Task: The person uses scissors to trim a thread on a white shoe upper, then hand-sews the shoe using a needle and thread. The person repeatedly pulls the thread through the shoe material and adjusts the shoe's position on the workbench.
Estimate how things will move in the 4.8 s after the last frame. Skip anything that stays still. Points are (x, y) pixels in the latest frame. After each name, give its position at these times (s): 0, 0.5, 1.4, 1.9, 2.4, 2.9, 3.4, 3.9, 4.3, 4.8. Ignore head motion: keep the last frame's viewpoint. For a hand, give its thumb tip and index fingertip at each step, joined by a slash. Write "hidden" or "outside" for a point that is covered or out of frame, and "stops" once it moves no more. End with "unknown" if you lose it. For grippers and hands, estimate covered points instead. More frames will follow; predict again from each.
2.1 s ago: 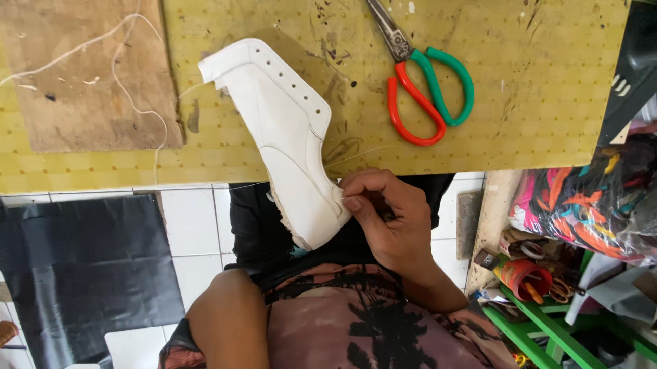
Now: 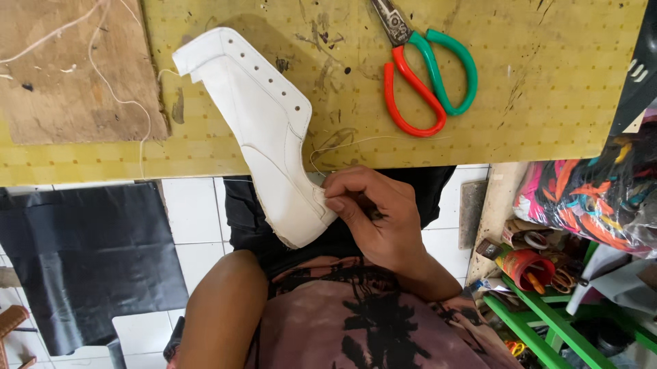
white shoe upper: (262, 133) (267, 133) (278, 138) (218, 196) (197, 186) (240, 172) (231, 162) (265, 155) (276, 148) (278, 148)
wooden-handled sewing awl: (374, 212) (377, 212) hidden hidden hidden (352, 281) (359, 266) (366, 251) (365, 257) hidden
left hand: (269, 355)/(271, 357) (364, 288)/(359, 287) (321, 248)/(305, 225) (308, 319)/(281, 303) (310, 301)/(301, 278) (316, 273)/(310, 243) (316, 270)/(307, 252) (307, 269)/(301, 246) (322, 259)/(307, 248) (320, 256)/(293, 256)
right hand: (325, 199)/(324, 196) (328, 196)/(325, 194) (339, 210)/(340, 209) (382, 283)/(368, 249) (354, 296)/(336, 276) (352, 274)/(336, 258) (356, 259)/(335, 253) (328, 256)/(328, 225) (334, 258)/(331, 225) (354, 262)/(335, 255)

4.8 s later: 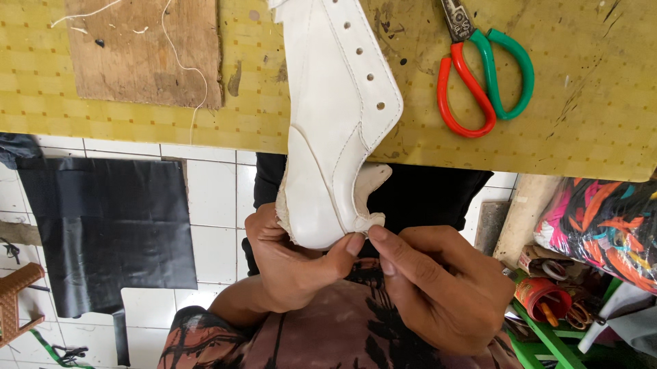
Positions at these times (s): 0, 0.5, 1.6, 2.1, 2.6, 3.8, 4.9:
white shoe upper: (328, 128) (323, 131) (318, 127) (315, 127) (319, 131) (333, 101) (314, 110)
wooden-handled sewing awl: hidden hidden hidden hidden hidden (411, 195) (424, 197)
left hand: (357, 239)/(329, 237) (355, 236)/(314, 246) (362, 229)/(307, 252) (360, 227)/(312, 249) (363, 224)/(302, 256) (329, 192)/(330, 198) (337, 191)/(336, 184)
right hand: (394, 247)/(379, 236) (393, 243)/(379, 231) (397, 243)/(379, 229) (399, 242)/(376, 225) (396, 242)/(379, 223) (393, 186)/(383, 179) unknown

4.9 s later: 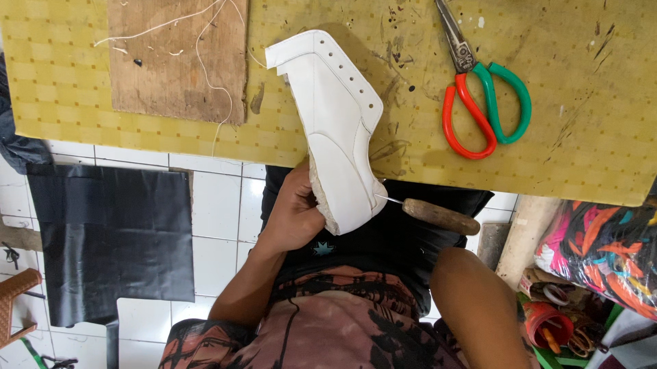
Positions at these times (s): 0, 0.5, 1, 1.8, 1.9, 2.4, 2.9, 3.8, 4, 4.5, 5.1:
white shoe upper: (333, 131) (333, 132) (333, 126) (322, 129) (321, 128) (325, 131) (319, 134) (317, 134) (326, 126) (322, 139) (332, 128)
wooden-handled sewing awl: (433, 215) (436, 212) (438, 201) hidden hidden hidden hidden hidden hidden (403, 228) (419, 214)
left hand: (351, 207)/(349, 200) (347, 209)/(348, 200) (344, 199)/(346, 184) (329, 203)/(343, 201) (338, 196)/(325, 214) (345, 193)/(340, 213) (328, 199)/(323, 220) (324, 198)/(324, 215) (329, 199)/(324, 216) (294, 193)/(321, 204) (347, 222)/(340, 215)

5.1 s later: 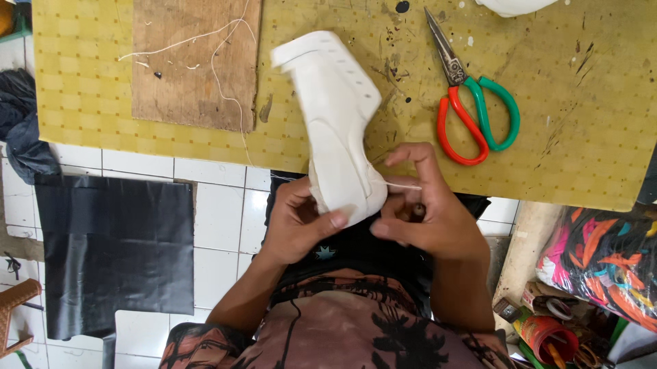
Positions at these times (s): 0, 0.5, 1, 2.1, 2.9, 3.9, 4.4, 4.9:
white shoe upper: (335, 131) (397, 119) (439, 133) (327, 188) (283, 181) (330, 133) (322, 127) (318, 128)
wooden-handled sewing awl: (417, 211) (436, 217) hidden (424, 299) (524, 275) hidden hidden hidden
white sewing thread: (400, 186) (328, 153) (282, 143) (355, 269) (403, 227) hidden hidden hidden
left hand: (349, 219)/(342, 214) (280, 173)/(291, 183) (142, 164)/(181, 174) (288, 281)/(301, 209) (296, 266)/(286, 207) (355, 223)/(356, 204) (350, 221)/(349, 204) (359, 221)/(356, 217)
right hand: (372, 234)/(392, 175) (453, 175)/(473, 135) (476, 169)/(486, 134) (367, 283)/(390, 254) (487, 280)/(502, 274) (381, 217)/(366, 199) (390, 218)/(369, 200) (394, 219)/(374, 200)

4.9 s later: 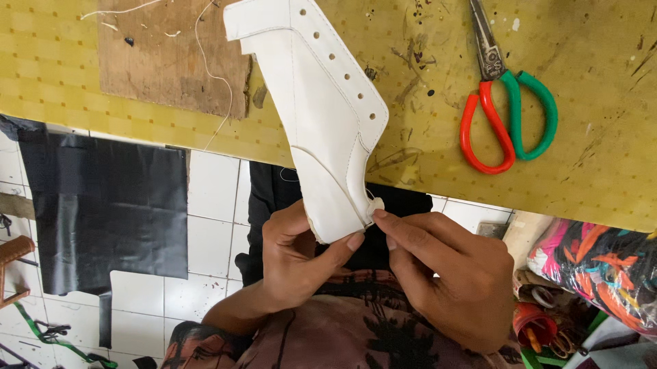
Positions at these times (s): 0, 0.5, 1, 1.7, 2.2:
white shoe upper: (320, 125) (345, 122) (332, 136) (335, 147) (341, 144)
left hand: (360, 237)/(357, 231) (377, 225)/(373, 229) (345, 203)/(339, 223) (347, 213)/(354, 226) (324, 199)/(341, 173)
right hand: (400, 238)/(379, 218) (397, 212)/(390, 213) (389, 215)/(387, 212) (399, 220)/(399, 210) (410, 209)/(409, 205)

